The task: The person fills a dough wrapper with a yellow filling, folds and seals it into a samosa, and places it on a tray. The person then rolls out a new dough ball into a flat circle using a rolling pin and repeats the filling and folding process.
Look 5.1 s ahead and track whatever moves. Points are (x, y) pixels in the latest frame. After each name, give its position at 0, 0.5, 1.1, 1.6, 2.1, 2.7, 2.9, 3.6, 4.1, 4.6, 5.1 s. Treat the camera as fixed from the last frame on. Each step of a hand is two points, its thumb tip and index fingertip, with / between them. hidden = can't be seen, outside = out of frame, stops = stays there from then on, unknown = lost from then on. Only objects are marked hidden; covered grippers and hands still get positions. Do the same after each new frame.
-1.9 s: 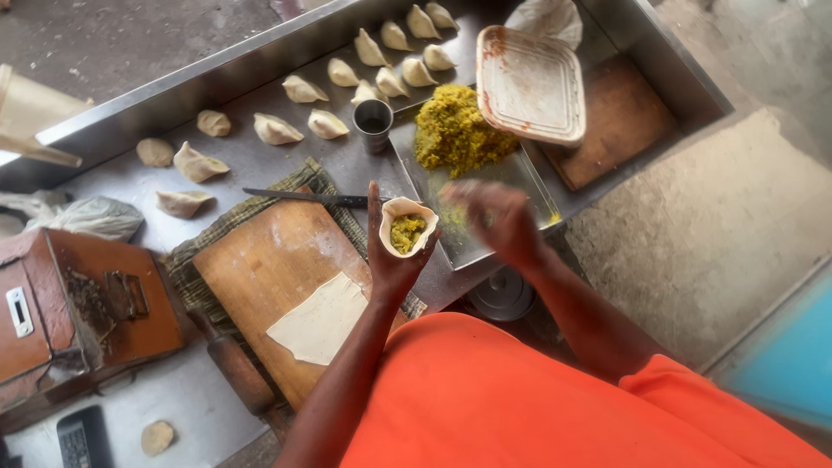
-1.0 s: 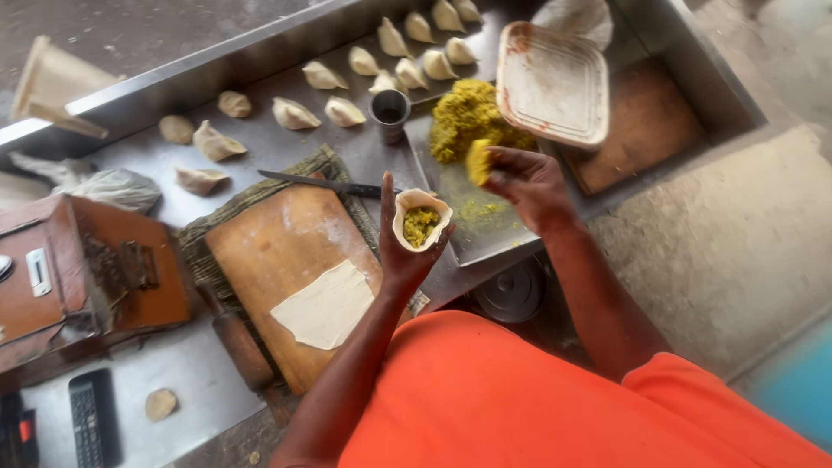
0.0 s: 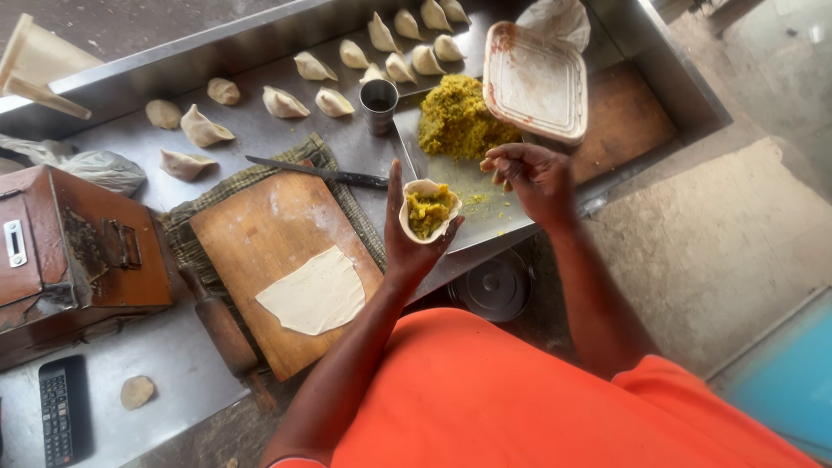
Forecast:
filled samosa dough cone: (429, 211) (418, 219) (410, 221) (412, 221) (405, 213) (357, 219) (344, 220) (348, 218) (325, 232) (319, 236) (341, 226)
small lump of yellow filling: (430, 207) (418, 212) (409, 219) (412, 217) hidden hidden hidden hidden hidden hidden hidden
left hand: (462, 220)/(392, 161) (447, 221)/(379, 182) (442, 224)/(370, 180) (443, 222)/(367, 171) (445, 234)/(364, 175) (394, 218)/(294, 186) (384, 215)/(280, 198) (395, 214)/(277, 197) (369, 229)/(242, 214) (335, 239)/(267, 214) (351, 247)/(327, 222)
right hand: (496, 164)/(483, 153) (441, 224)/(445, 191) (433, 210)/(424, 194) (486, 183)/(484, 155) (404, 253)/(396, 222) (452, 158)/(455, 143) (406, 107)/(407, 87) (391, 236)/(346, 214) (388, 202)/(324, 205) (350, 246)/(336, 236) (358, 239)/(349, 223)

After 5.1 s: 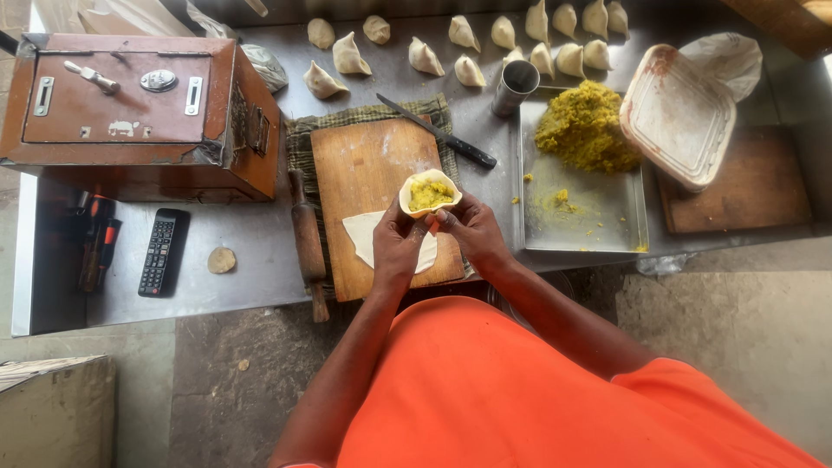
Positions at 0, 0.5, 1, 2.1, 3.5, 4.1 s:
filled samosa dough cone: (429, 195) (422, 178) (436, 178) (442, 210) (436, 216) (387, 205)
left hand: (432, 217)/(418, 187) (427, 203)/(400, 162) (440, 197)/(435, 163) (471, 226)/(417, 142) (452, 235)/(405, 174) (326, 180)/(374, 141)
right hand: (439, 213)/(435, 195) (435, 194)/(429, 168) (448, 192)/(454, 167) (445, 218)/(438, 196) (461, 229)/(469, 166) (413, 199)/(423, 170)

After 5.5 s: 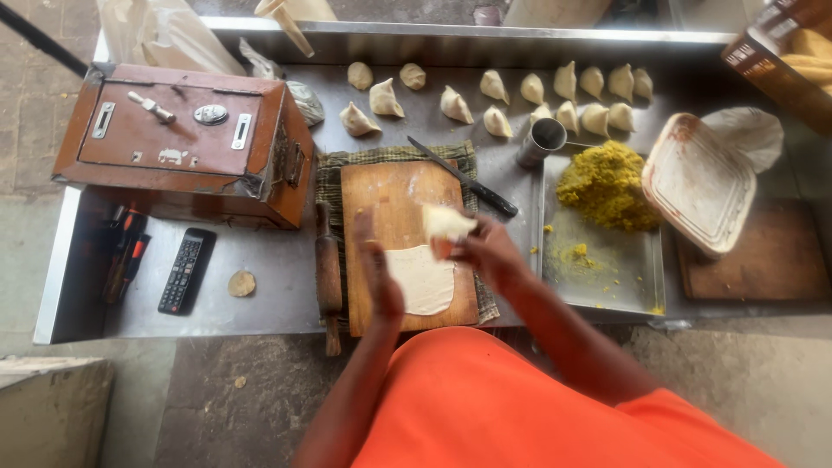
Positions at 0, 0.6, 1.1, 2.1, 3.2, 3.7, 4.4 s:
filled samosa dough cone: (445, 226) (433, 126) (424, 118) stops
samosa dough wrapper: (420, 279) (420, 279) (404, 279) (395, 312) (419, 331) (387, 253) (471, 245)
left hand: (371, 244)/(368, 210) (320, 365)/(325, 352) (342, 308)/(349, 297) (313, 344)/(322, 334) (331, 352)/(340, 343) (338, 295)/(381, 279) (414, 255)/(415, 207)
right hand: (453, 235)/(456, 211) (436, 134)/(434, 109) (395, 256)/(386, 248) (366, 277)/(366, 271) (418, 312)/(411, 313) (408, 249)/(398, 248) (486, 221)/(446, 208)

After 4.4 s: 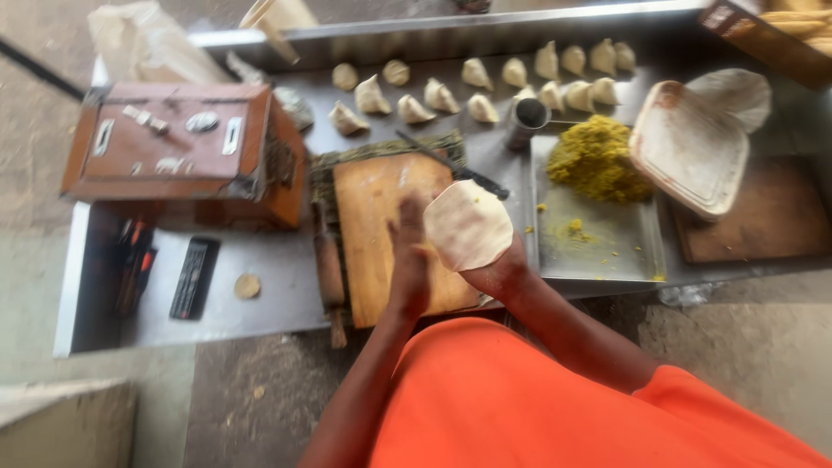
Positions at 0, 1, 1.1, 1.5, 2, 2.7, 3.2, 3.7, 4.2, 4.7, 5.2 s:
samosa dough wrapper: (468, 226) (402, 244) (403, 241) (405, 239) (371, 263) (355, 252) (422, 270) (431, 263) (408, 250) (432, 246) (449, 251)
left hand: (413, 242)/(410, 196) (340, 244)/(402, 205) (339, 240)/(403, 199) (338, 236)/(415, 195) (307, 263)/(379, 211) (277, 265)/(348, 208) (363, 251)/(423, 226) (412, 255)/(427, 227) (343, 250)/(374, 201) (415, 250)/(395, 209) (431, 246)/(435, 231)
right hand: (482, 203)/(441, 194) (498, 141)/(533, 136) (500, 132)/(526, 132) (445, 278)/(402, 233) (376, 266)/(362, 214) (457, 245)/(416, 258) (437, 252)/(429, 247) (435, 263)/(431, 251) (414, 261)/(410, 247) (464, 227)/(440, 224) (442, 243)/(437, 239)

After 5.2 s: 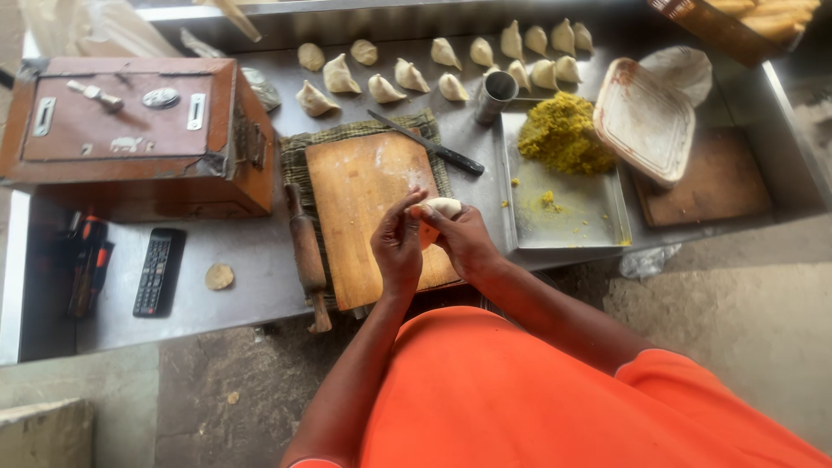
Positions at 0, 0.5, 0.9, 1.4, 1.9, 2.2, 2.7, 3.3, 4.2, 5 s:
samosa dough wrapper: (435, 216) (424, 226) (433, 223) (450, 188) (465, 206) (468, 209) (460, 216) (460, 200) (494, 193) (503, 181)
large lump of yellow filling: hidden hidden hidden hidden hidden hidden hidden hidden (590, 166) (520, 184)
left hand: (417, 213)/(419, 197) (389, 214)/(397, 205) (456, 246)/(455, 227) (468, 251)/(466, 185) (479, 261)/(482, 184) (483, 260)/(492, 176) (485, 263)/(474, 164) (504, 236)/(460, 150) (531, 228)/(480, 144) (554, 212)/(476, 128)
right hand: (426, 210)/(419, 209) (426, 222)/(423, 225) (436, 232)/(435, 221) (442, 244)/(430, 221) (480, 259)/(477, 239) (478, 267)/(476, 248) (550, 190)/(571, 159) (517, 146)/(531, 124) (610, 161)/(595, 156) (528, 204)/(524, 168)

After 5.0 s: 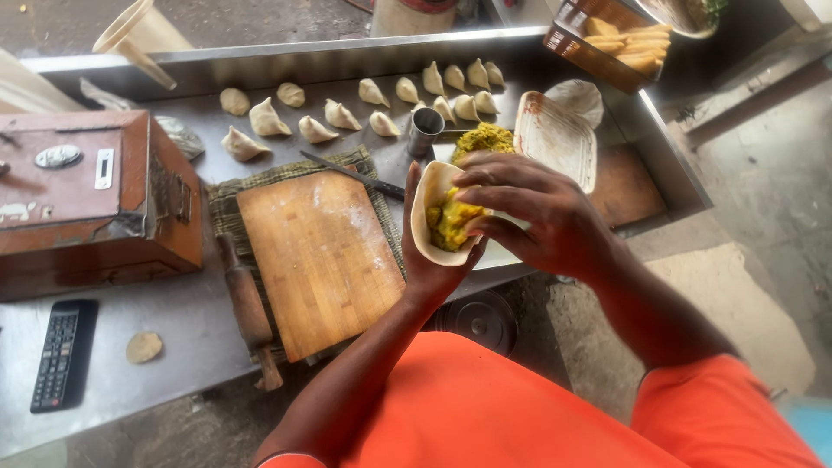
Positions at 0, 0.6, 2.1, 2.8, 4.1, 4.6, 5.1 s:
samosa dough wrapper: (442, 214) (439, 216) (448, 236) (421, 217) (356, 223) (366, 227) (387, 231)
large lump of yellow filling: (455, 218) (427, 226) (438, 248) (423, 228) (359, 233) (367, 236) (384, 238)
left hand: (491, 238)/(410, 170) (481, 252)/(397, 176) (480, 272)/(410, 188) (459, 233)/(406, 192) (399, 236)/(344, 196) (396, 240)/(374, 216) (401, 249)/(388, 234)
right hand: (465, 235)/(456, 204) (444, 271)/(439, 236) (456, 293)/(439, 249) (430, 148)/(436, 118) (411, 215)/(373, 212) (398, 235)/(376, 224) (405, 241)/(392, 230)

